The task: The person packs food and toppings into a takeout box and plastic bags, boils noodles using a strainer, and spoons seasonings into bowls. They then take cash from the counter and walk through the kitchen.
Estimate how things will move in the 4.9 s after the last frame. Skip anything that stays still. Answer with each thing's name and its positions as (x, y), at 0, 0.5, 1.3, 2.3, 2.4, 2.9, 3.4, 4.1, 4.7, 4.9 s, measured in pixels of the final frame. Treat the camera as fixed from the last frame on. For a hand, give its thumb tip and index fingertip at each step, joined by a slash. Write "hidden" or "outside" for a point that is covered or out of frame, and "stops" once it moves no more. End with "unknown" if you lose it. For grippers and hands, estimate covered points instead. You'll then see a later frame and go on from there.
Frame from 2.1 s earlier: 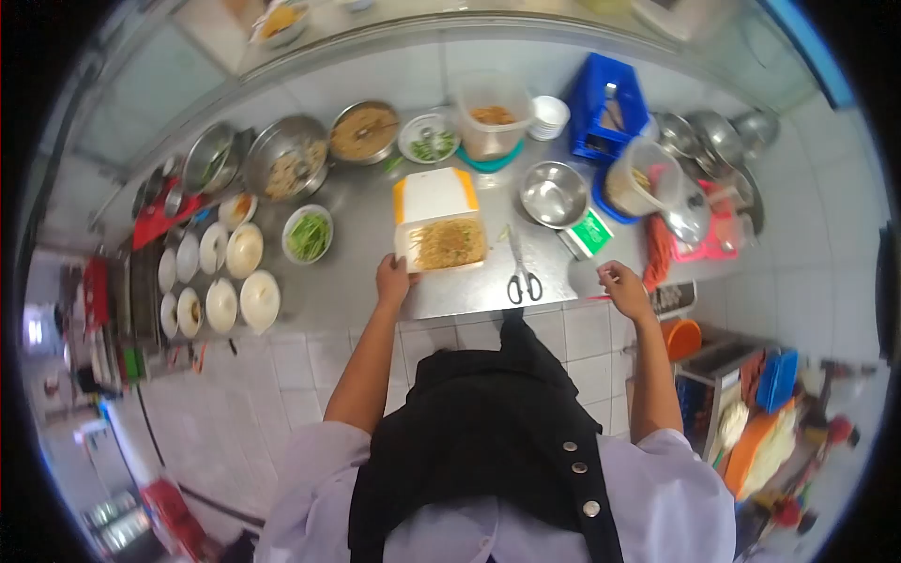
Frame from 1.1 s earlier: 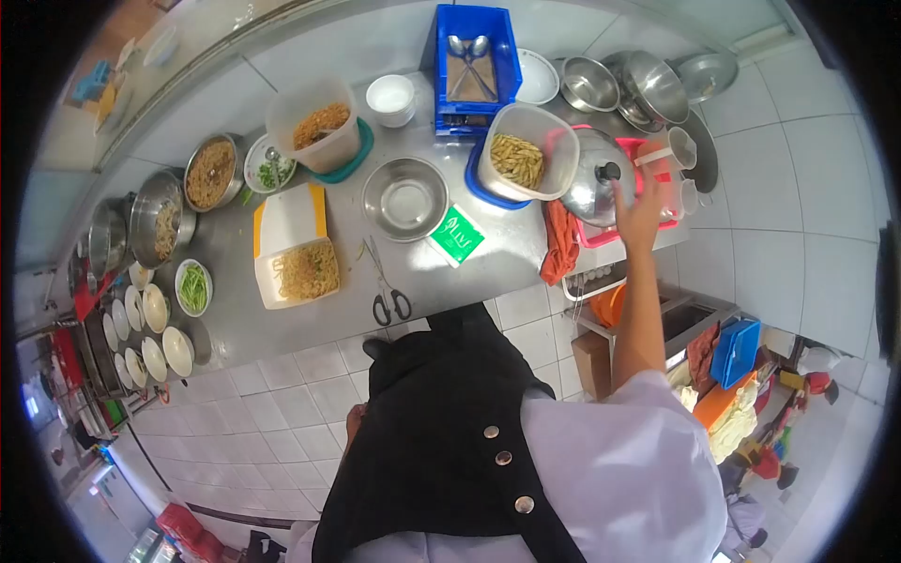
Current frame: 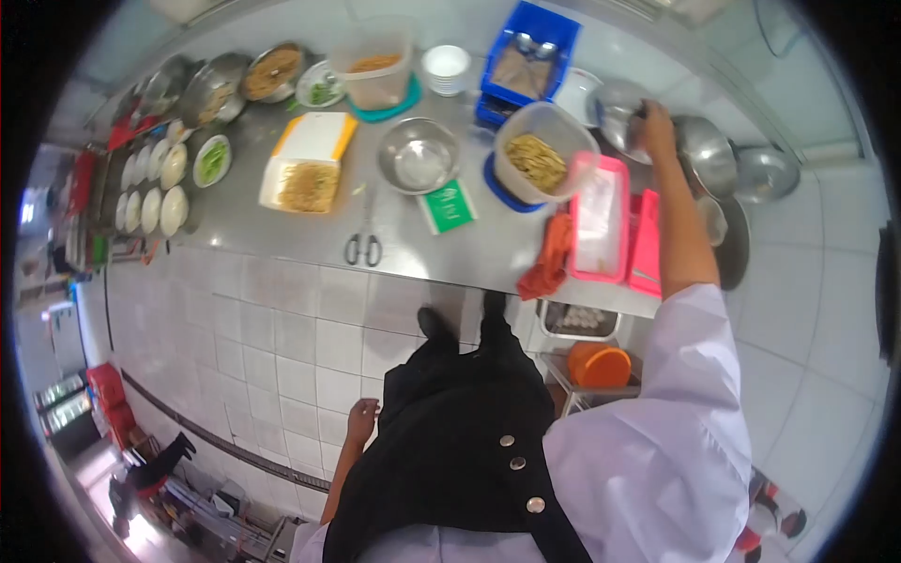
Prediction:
clear plastic sheet: hidden (602, 213) (600, 220) (595, 239) (596, 239) (607, 239) (604, 243) (621, 233) (684, 212) (716, 189)
left hand: (373, 401)/(377, 402) (569, 289)/(565, 287) (587, 238)/(589, 243) (576, 237)/(571, 243) (575, 239)/(569, 241) (611, 245)/(608, 257) (605, 235)/(599, 243) (618, 227)/(605, 213) (591, 257)/(593, 248) (613, 250)/(609, 240)
right hand: (643, 117)/(645, 100) (591, 258)/(590, 252) (606, 259)/(606, 246) (607, 263)/(610, 263) (609, 261)/(610, 261) (608, 258)/(612, 259) (609, 253)/(613, 238) (638, 223)/(633, 220) (719, 209)/(712, 196) (766, 202)/(753, 182)

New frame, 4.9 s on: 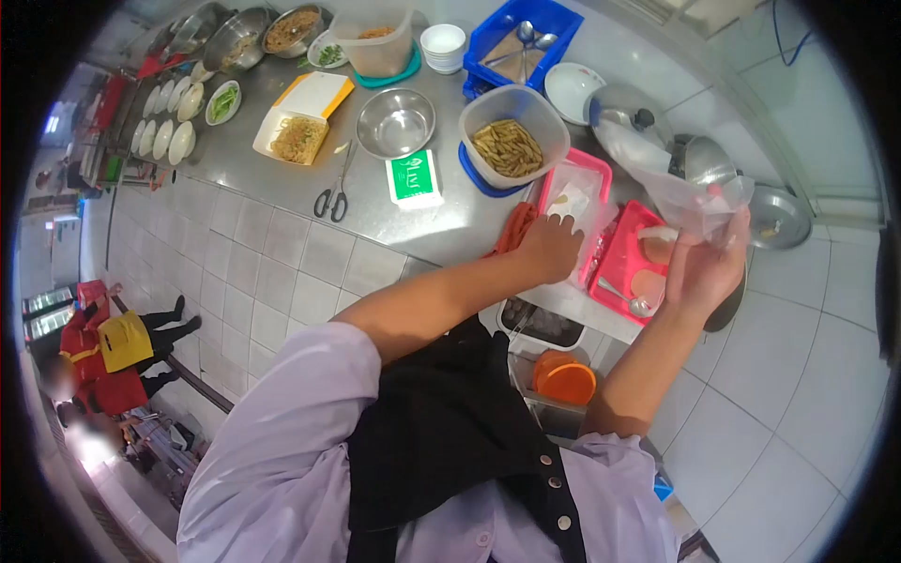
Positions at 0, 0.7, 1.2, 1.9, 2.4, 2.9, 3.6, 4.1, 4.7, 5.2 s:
clear plastic sheet: (679, 186) (301, 207) (301, 181) (315, 150) (319, 152) (293, 138) stops
clear tub of pickled cucumber: hidden hidden hidden hidden outside outside (374, 16) (442, 231) (462, 220) (445, 214)
pink plastic scoop: hidden hidden hidden hidden hidden outside outside (421, 224) (454, 212) (445, 224)
left hand: (572, 250)/(570, 239) (220, 228)/(227, 224) (237, 161)/(239, 171) (257, 127)/(260, 122) (279, 153)/(281, 126) (264, 96)/(269, 82) outside/(321, 16) (412, 220)/(417, 185) (426, 218)/(420, 181) (414, 215)/(425, 195)
right hand: (745, 215)/(733, 191) (224, 185)/(233, 181) (288, 154)/(291, 167) (316, 131)/(322, 144) (315, 136)/(327, 145) outside (332, 35)/(355, 32) (439, 267)/(449, 263) (452, 235)/(469, 238) (463, 247)/(469, 234)

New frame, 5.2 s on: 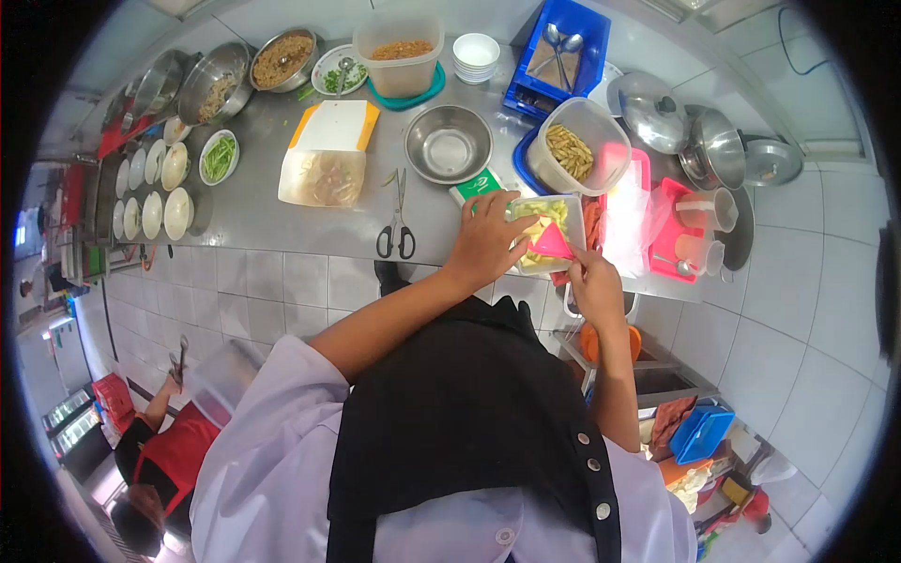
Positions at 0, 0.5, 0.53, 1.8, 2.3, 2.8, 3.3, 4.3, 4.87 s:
pink plastic scoop: (556, 245) (569, 240) (570, 241) (485, 210) (280, 189) (394, 120) (569, 146) (593, 140) (564, 149)
left hand: (527, 243)/(534, 221) (546, 255)/(548, 237) (546, 256)/(547, 238) (434, 268)/(435, 249) (348, 304)/(347, 307) (330, 301)/(316, 307) (523, 175)/(517, 172) (555, 134)/(558, 117) (547, 149)/(552, 132)
right hand: (577, 262)/(572, 248) (590, 270)/(588, 248) (591, 270)/(590, 247) (520, 240)/(513, 219) (308, 198)/(297, 178) (439, 172)/(436, 134) (592, 151)/(592, 157) (623, 158)/(614, 148) (586, 156)/(586, 160)

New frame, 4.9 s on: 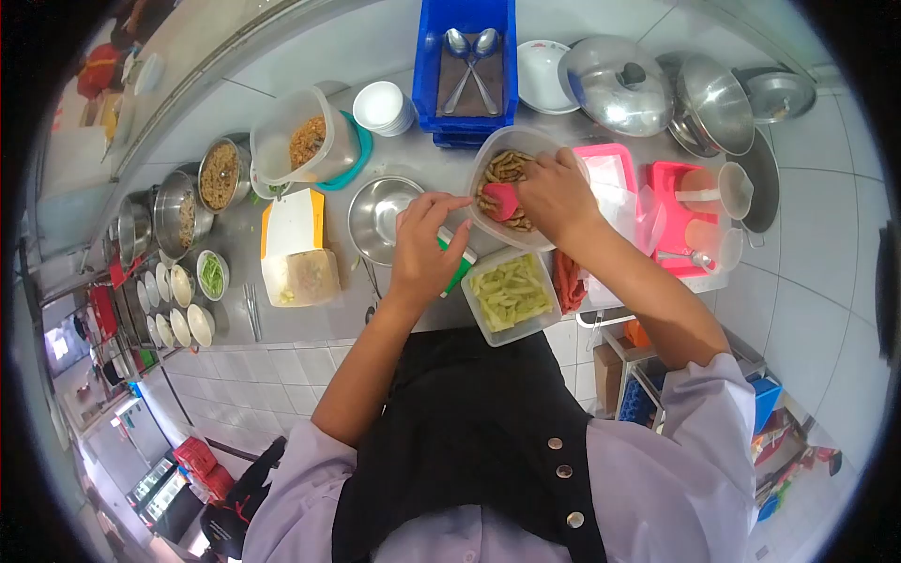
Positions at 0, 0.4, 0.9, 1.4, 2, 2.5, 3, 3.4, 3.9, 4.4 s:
pink plastic scoop: (501, 200) (526, 198) (521, 180) (306, 269) hidden hidden hidden hidden hidden hidden
left hand: (469, 226)/(468, 203) (480, 233)/(478, 209) (392, 305)/(390, 288) (337, 379)/(340, 375) (334, 415)/(339, 419) (327, 457)/(336, 462) (363, 470)/(370, 473) (353, 453)/(360, 455) (349, 450)/(355, 452) (305, 437)/(311, 438)
right hand: (532, 197)/(536, 199) (569, 202)/(559, 189) (519, 225)/(503, 200) (290, 308)/(280, 295) (574, 184)/(594, 171) (288, 384)/(291, 382) (299, 280)/(302, 270) (277, 293)/(279, 288) (270, 296)/(276, 292) (237, 382)/(241, 377)

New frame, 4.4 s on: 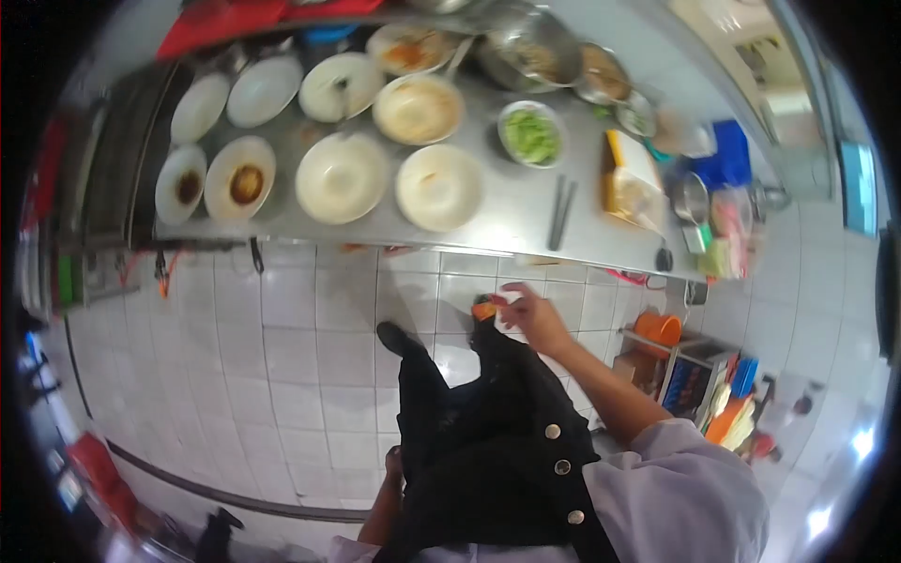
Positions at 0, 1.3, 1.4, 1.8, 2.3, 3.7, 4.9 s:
small orange sauce packet: (484, 310) (623, 203) stops
small clear plastic bag: hidden hidden hidden hidden (761, 216) (776, 273) (752, 285)
left hand: (406, 445)/(410, 446) (667, 282)/(655, 284) (727, 281)/(718, 278) (743, 224)/(741, 221) (758, 220)/(758, 216) (781, 279)/(777, 277) (751, 279)/(747, 279)
right hand: (506, 307)/(505, 302) (631, 365)/(619, 355) (642, 370)/(629, 362) (691, 374)/(684, 373) (771, 308)/(769, 304) (775, 271)/(774, 268) (759, 275)/(753, 274)

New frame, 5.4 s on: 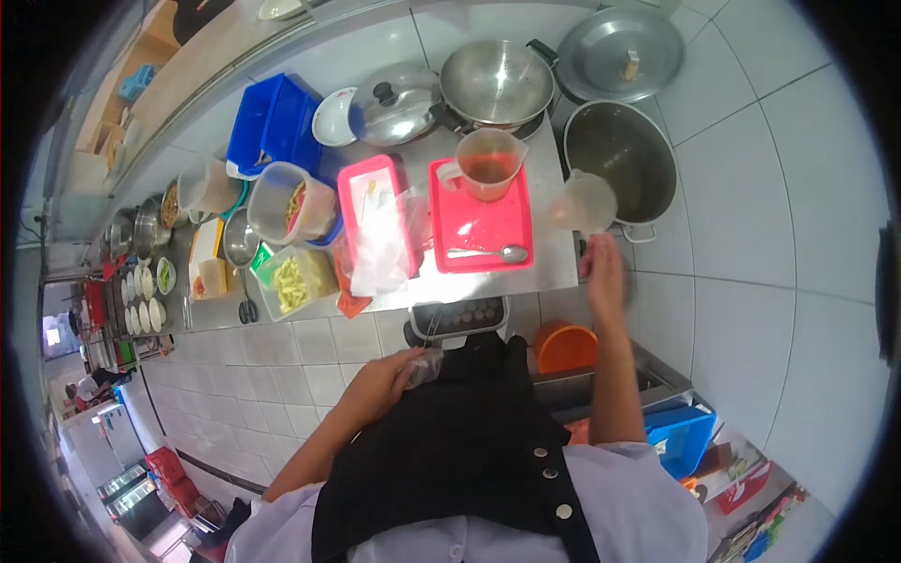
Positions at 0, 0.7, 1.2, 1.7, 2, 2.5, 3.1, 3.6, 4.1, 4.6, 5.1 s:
small clear plastic bag: (421, 370) (420, 356) (479, 236) (505, 225) (511, 227) (510, 232) (507, 228) (504, 225) (503, 226) (503, 226) (487, 222)
small clear measuring cup: (583, 204) (607, 167) (603, 159) (551, 229) (543, 228) (540, 233) (540, 231) (541, 225) (540, 225) (539, 224) (562, 195)
left hand: (414, 369)/(423, 352) (407, 361)/(402, 367) (473, 238)/(473, 237) (498, 223)/(493, 219) (506, 223)/(504, 218) (502, 224)/(501, 218) (501, 224)/(500, 218) (496, 221)/(494, 218) (494, 221)/(493, 219) (493, 220)/(492, 219) (479, 219)/(484, 218)
right hand: (601, 238)/(586, 248) (609, 178)/(609, 179) (626, 164)/(627, 173) (575, 226)/(582, 233) (562, 233)/(576, 235) (552, 231)/(569, 233) (549, 229)/(567, 228) (548, 227)/(567, 225) (545, 223)/(568, 223) (548, 223)/(568, 225) (584, 208)/(580, 222)

